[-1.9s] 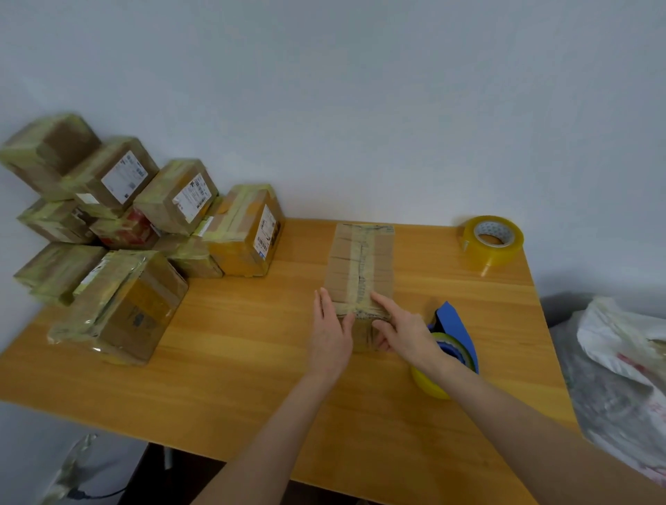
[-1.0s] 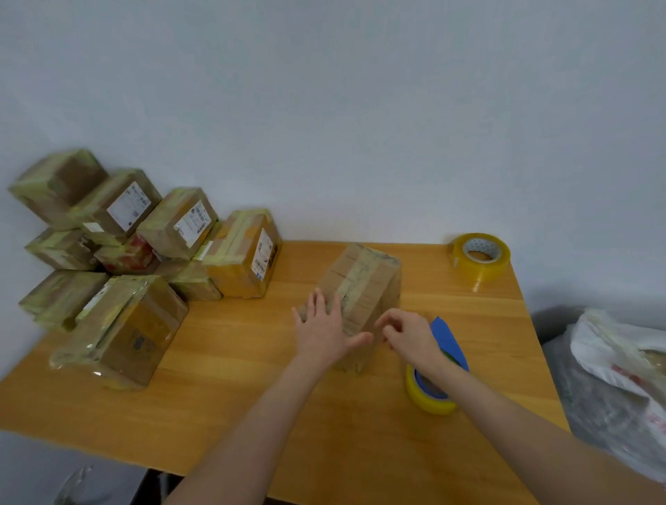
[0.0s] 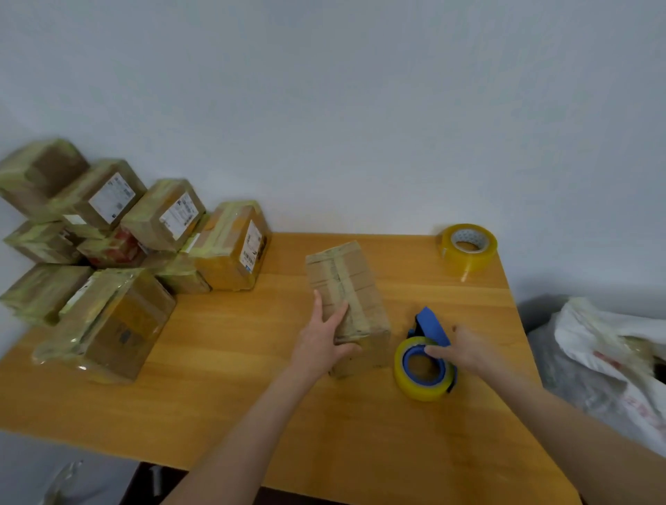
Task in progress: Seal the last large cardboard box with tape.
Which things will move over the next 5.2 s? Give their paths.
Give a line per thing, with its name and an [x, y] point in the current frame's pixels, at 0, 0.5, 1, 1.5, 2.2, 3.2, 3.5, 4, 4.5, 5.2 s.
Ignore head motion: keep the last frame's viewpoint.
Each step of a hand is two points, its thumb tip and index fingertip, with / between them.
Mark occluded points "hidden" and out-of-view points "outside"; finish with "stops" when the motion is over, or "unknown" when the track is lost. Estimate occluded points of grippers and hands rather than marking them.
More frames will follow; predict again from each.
long taped cardboard box: [349, 304] [355, 303] [376, 303] [373, 306] [373, 306] [373, 306] [373, 306] [373, 306] [373, 306] [365, 295]
blue tape dispenser with tape roll: [426, 357] [443, 328] [455, 290] [443, 285] [442, 300] [458, 318] [494, 330] [486, 327] [467, 333] [452, 339]
left hand: [360, 347]/[344, 298] [354, 347]/[354, 301] [371, 343]/[370, 298] [363, 247]/[382, 271] [362, 262]/[381, 283] [334, 298]/[337, 308] [317, 314]/[321, 325] [319, 315]/[324, 325] [330, 330]/[322, 318] [382, 345]/[383, 304]
right hand: [423, 348]/[450, 340] [449, 340]/[456, 341] [454, 299]/[449, 276] [458, 308]/[433, 263] [460, 323]/[432, 277] [462, 329]/[432, 282] [501, 341]/[470, 295] [488, 342]/[469, 298] [469, 351]/[452, 310] [447, 360]/[441, 315]

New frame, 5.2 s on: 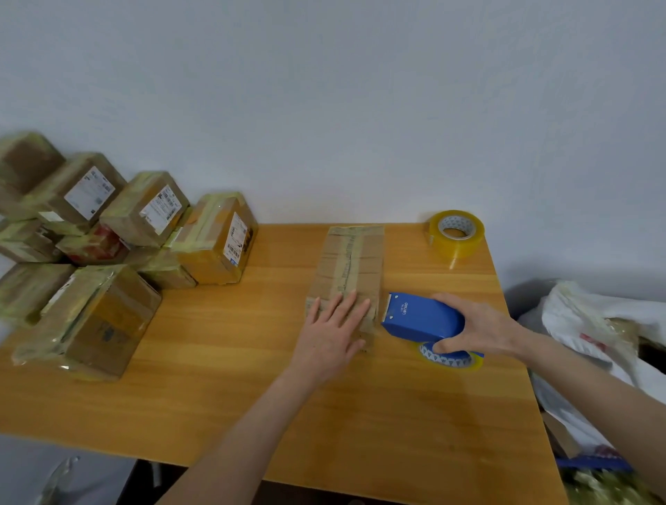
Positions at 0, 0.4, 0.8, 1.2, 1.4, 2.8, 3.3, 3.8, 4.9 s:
blue tape dispenser with tape roll: [433, 328] [451, 337] [424, 333] [434, 339] [434, 339] [448, 331] [427, 346] stops
left hand: [365, 336]/[366, 294] [364, 334]/[367, 294] [364, 333]/[366, 294] [363, 333]/[367, 294] [361, 337]/[367, 298] [361, 336]/[367, 292] [330, 302]/[317, 269] [327, 301]/[321, 289] [327, 315]/[317, 277]
right hand: [429, 349]/[424, 304] [455, 357]/[441, 312] [418, 347]/[409, 309] [419, 347]/[418, 317] [417, 349]/[414, 316] [430, 325]/[436, 308] [414, 305]/[436, 307] [354, 297]/[372, 285] [359, 319]/[365, 300]

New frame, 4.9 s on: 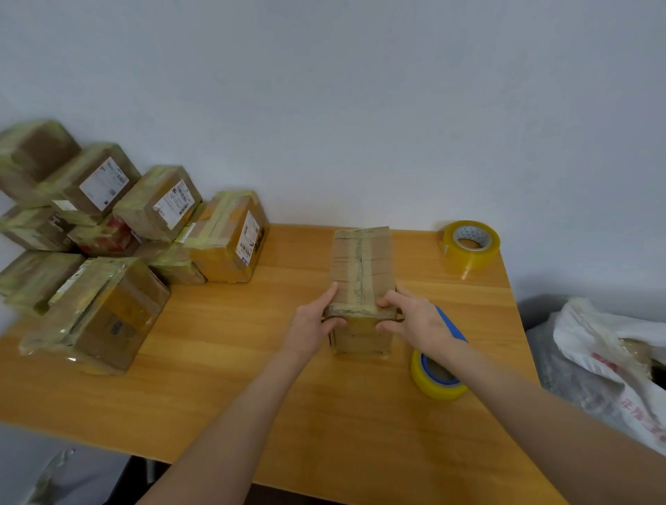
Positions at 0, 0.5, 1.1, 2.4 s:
long taped cardboard box: [361, 289] [362, 288] [376, 289] [208, 200]
blue tape dispenser with tape roll: [441, 356] [441, 356] [453, 363] [377, 341]
left hand: [342, 320]/[333, 280] [334, 320]/[329, 276] [358, 322]/[350, 281] [200, 226]/[194, 217]
right hand: [375, 325]/[380, 306] [372, 327]/[382, 304] [461, 363]/[462, 325] [233, 228]/[256, 220]

